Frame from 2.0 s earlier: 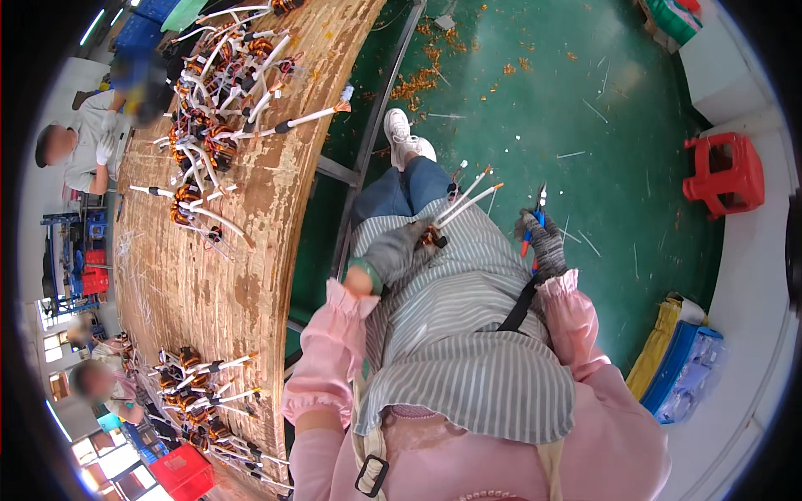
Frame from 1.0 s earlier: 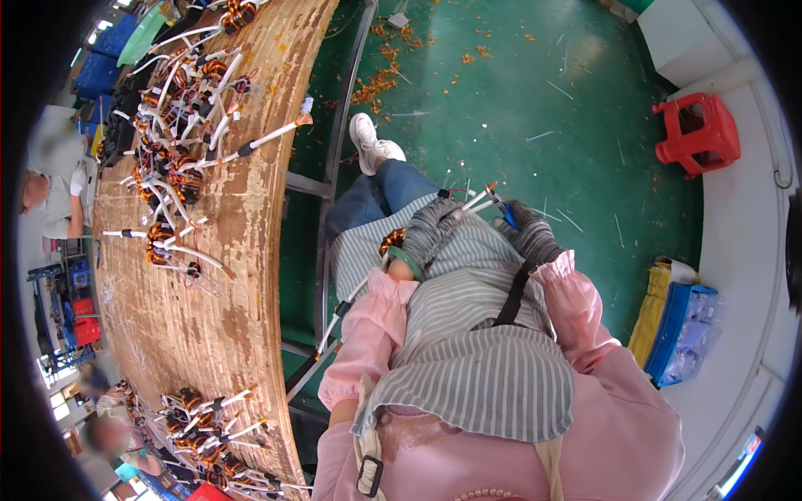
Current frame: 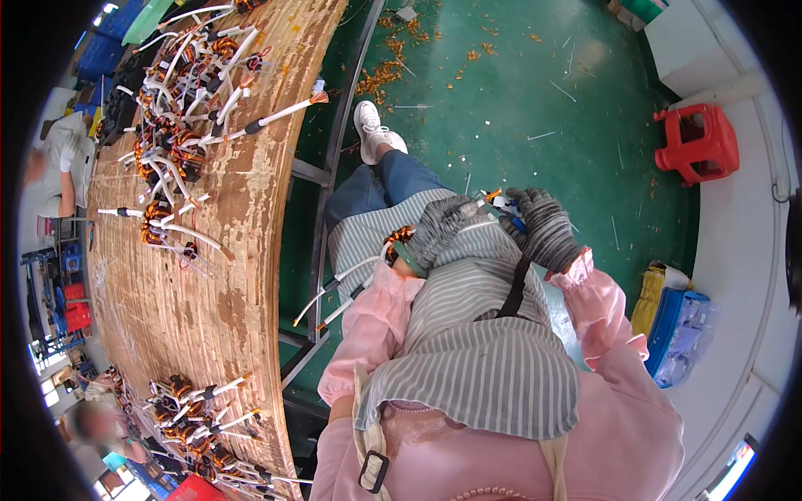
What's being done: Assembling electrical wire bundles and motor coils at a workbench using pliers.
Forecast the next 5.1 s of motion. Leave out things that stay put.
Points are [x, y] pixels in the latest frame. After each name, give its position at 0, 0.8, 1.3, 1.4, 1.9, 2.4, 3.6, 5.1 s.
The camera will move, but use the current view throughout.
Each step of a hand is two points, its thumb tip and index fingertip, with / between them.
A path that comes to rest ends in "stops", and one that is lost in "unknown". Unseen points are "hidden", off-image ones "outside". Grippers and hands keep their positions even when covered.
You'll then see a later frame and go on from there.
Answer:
blue and red handled cutting pliers: [514, 212] [521, 210] [518, 226] [519, 226] [516, 212] [512, 201] [514, 210] [531, 242]
copper ring coil with white sleeved leads: [401, 244] [404, 246] [403, 246] [404, 245] [407, 245] [403, 252] [406, 247] [425, 240]
left hand: [467, 214]/[475, 203] [478, 206]/[486, 206] [473, 207]/[479, 209] [476, 208]/[483, 210] [482, 201]/[487, 196] [473, 216]/[480, 225] [497, 203]/[493, 197] [461, 177]/[469, 167]
right hand: [507, 216]/[513, 192] [522, 208]/[527, 184] [505, 229]/[503, 236] [512, 222]/[503, 235] [503, 220]/[504, 211] [507, 202]/[490, 166] [499, 219]/[499, 207] [521, 250]/[525, 225]

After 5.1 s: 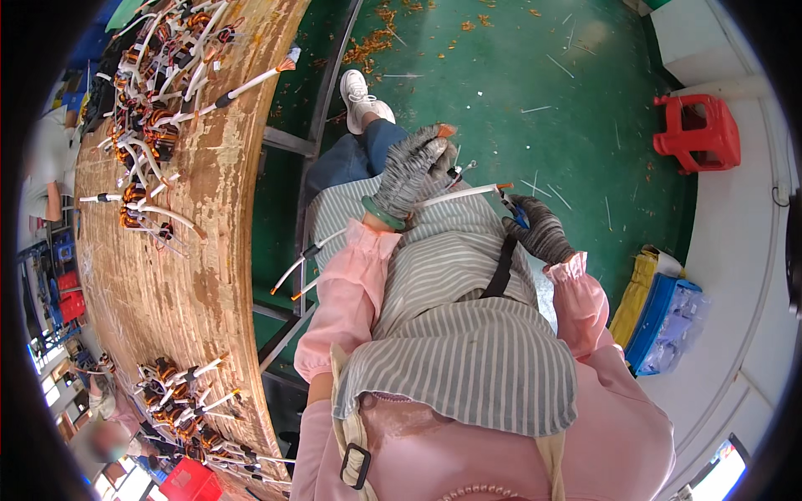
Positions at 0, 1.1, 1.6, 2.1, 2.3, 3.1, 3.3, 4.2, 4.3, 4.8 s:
blue and red handled cutting pliers: [518, 214] [501, 193] [503, 205] [503, 202] [501, 194] [509, 218] [498, 194] [533, 182] [517, 180] [498, 187]
copper ring coil with white sleeved leads: [401, 210] [377, 215] [377, 212] [378, 211] [375, 211] [380, 209] [384, 207] [380, 209] [378, 208] [380, 202]
left hand: [440, 143]/[450, 134] [438, 198]/[448, 183] [456, 197]/[456, 183] [453, 185]/[458, 176] [451, 186]/[453, 176] [449, 183]/[458, 185] [454, 181]/[461, 177] [467, 181]/[478, 171] [469, 185]/[479, 177] [449, 184]/[430, 135]
right hand: [507, 222]/[512, 197] [487, 201]/[493, 186] [489, 209]/[499, 196] [486, 201]/[484, 210] [492, 191]/[504, 184] [484, 207]/[484, 212] [483, 198]/[490, 188] [524, 164]/[516, 164] [500, 171]/[499, 169] [479, 178]/[479, 176]

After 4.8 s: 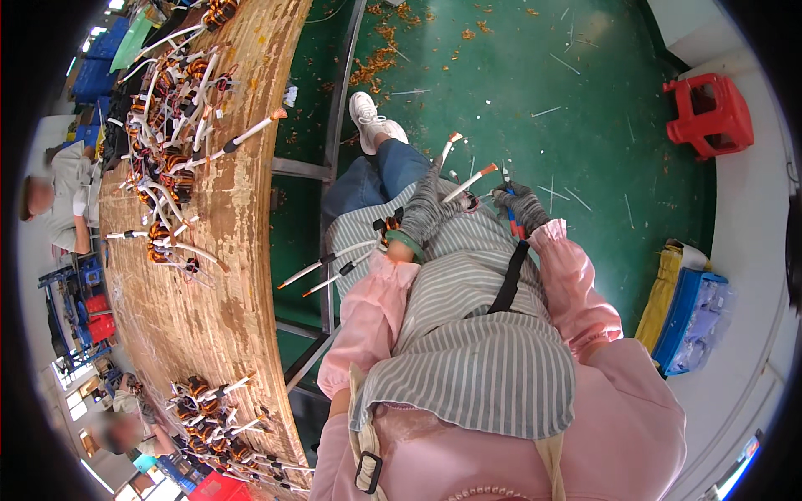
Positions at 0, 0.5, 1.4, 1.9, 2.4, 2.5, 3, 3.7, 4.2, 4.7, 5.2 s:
blue and red handled cutting pliers: [511, 200] [514, 185] [498, 186] [432, 218] [479, 188] [541, 176] [536, 210] [537, 197] [544, 201] [526, 221] [525, 220]
copper ring coil with white sleeved leads: [395, 225] [393, 230] [452, 221] [409, 241] [401, 246] [401, 248] [400, 241] [391, 228] [391, 225] [387, 231] [388, 233]
left hand: [460, 203]/[438, 156] [457, 208]/[452, 175] [383, 212]/[390, 202] [337, 311]/[344, 290] [416, 218]/[408, 210] [418, 226]/[406, 213] [441, 213]/[445, 204] [454, 213]/[450, 204] [467, 214]/[464, 195] [480, 218]/[490, 202] [481, 221]/[488, 201]
right hand: [491, 193]/[492, 191] [501, 179]/[493, 173] [483, 185]/[485, 167] [343, 107]/[356, 120] [464, 182]/[466, 166] [532, 160]/[525, 162] [526, 206]/[517, 206] [518, 205]/[527, 187] [528, 213]/[535, 189] [509, 240]/[518, 211] [510, 226]/[515, 192]

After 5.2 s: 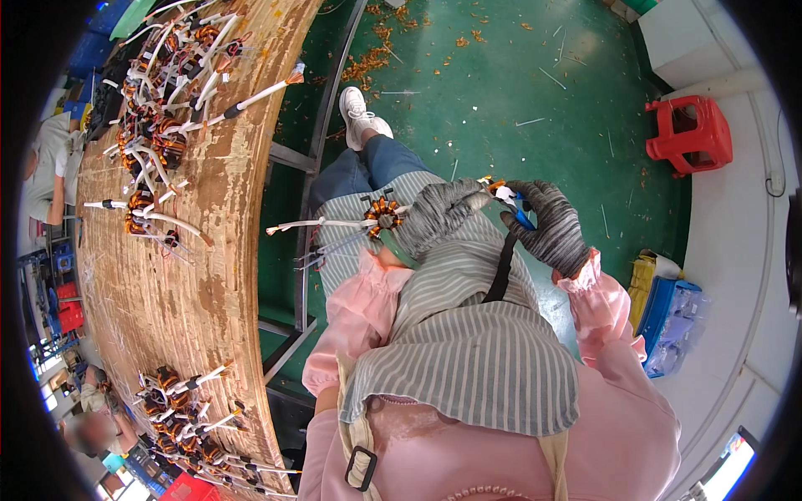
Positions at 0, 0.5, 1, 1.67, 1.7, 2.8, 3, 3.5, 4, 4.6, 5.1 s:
blue and red handled cutting pliers: [519, 210] [516, 212] [507, 216] [502, 225] [501, 230] [504, 208] [614, 204] [499, 203] [526, 201] [489, 208] [488, 208]
left hand: [478, 209]/[485, 191] [468, 216]/[487, 199] [469, 211]/[479, 197] [462, 201]/[473, 196] [462, 202]/[472, 196] [486, 204]/[483, 198] [454, 198]/[459, 191] [442, 184]/[450, 176] [448, 185]/[458, 190] [449, 186]/[460, 185] [440, 188]/[447, 176]
right hand: [504, 216]/[510, 185] [509, 213]/[515, 183] [495, 222]/[497, 190] [491, 231]/[483, 215] [492, 236]/[479, 227] [485, 214]/[493, 195] [627, 179]/[619, 178] [480, 218]/[489, 192] [521, 178]/[506, 185] [472, 224]/[472, 201] [472, 226]/[471, 206]

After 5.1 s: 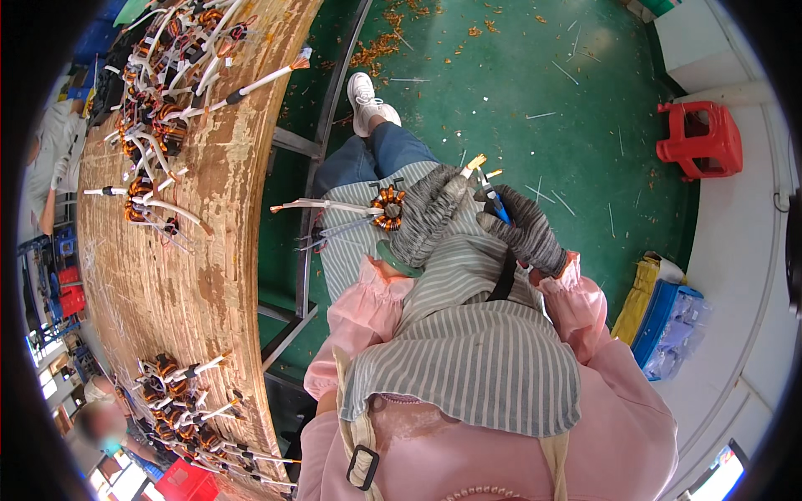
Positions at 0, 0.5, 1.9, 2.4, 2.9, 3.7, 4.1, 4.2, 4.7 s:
blue and red handled cutting pliers: [497, 204] [500, 206] [561, 197] [525, 230] [557, 213] [530, 229] [531, 228] [529, 228] [515, 217]
left hand: [449, 182]/[458, 169] [454, 183]/[464, 170] [477, 221]/[483, 201] [477, 218]/[479, 196] [473, 217]/[478, 195] [477, 244]/[482, 221] [474, 252]/[480, 231] [476, 254]/[480, 233] [466, 239]/[470, 218]
right hand: [480, 221]/[481, 200] [484, 221]/[482, 205] [546, 209]/[550, 175] [512, 238]/[509, 204] [531, 216]/[543, 186] [527, 238]/[516, 209] [532, 236]/[513, 211] [529, 237]/[512, 214] [504, 225]/[495, 206]

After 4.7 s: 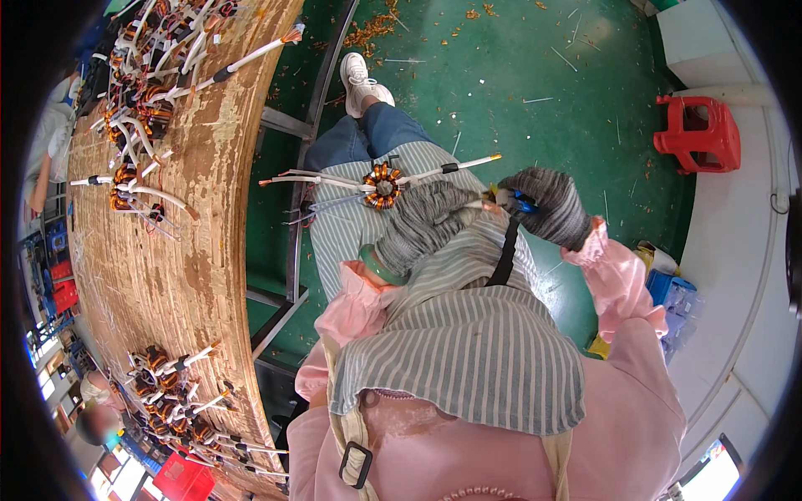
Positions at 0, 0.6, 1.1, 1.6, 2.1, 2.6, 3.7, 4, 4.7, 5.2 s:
blue and red handled cutting pliers: [520, 202] [532, 170] [530, 149] [541, 178] [549, 172] [548, 177] [536, 186] [568, 190] [524, 192] [522, 179]
copper ring coil with white sleeved leads: [383, 187] [391, 180] [397, 180] [403, 177] [406, 172] [399, 203] [398, 244] [434, 233] [398, 216] [395, 215]
left hand: [469, 221]/[474, 199] [475, 218]/[486, 191] [534, 174]/[519, 164] [545, 123]/[545, 134] [549, 137]/[555, 149] [498, 111]/[501, 103] [484, 224]/[492, 200] [488, 172]/[493, 154] [494, 168]/[499, 152] [487, 156]/[489, 142]
right hand: [508, 209]/[500, 189] [515, 169]/[517, 171] [513, 151]/[506, 148] [529, 168]/[523, 166] [532, 159]/[527, 154] [538, 164]/[530, 163] [527, 171]/[522, 167] [556, 178]/[546, 174] [523, 176]/[504, 179] [509, 190]/[519, 160]

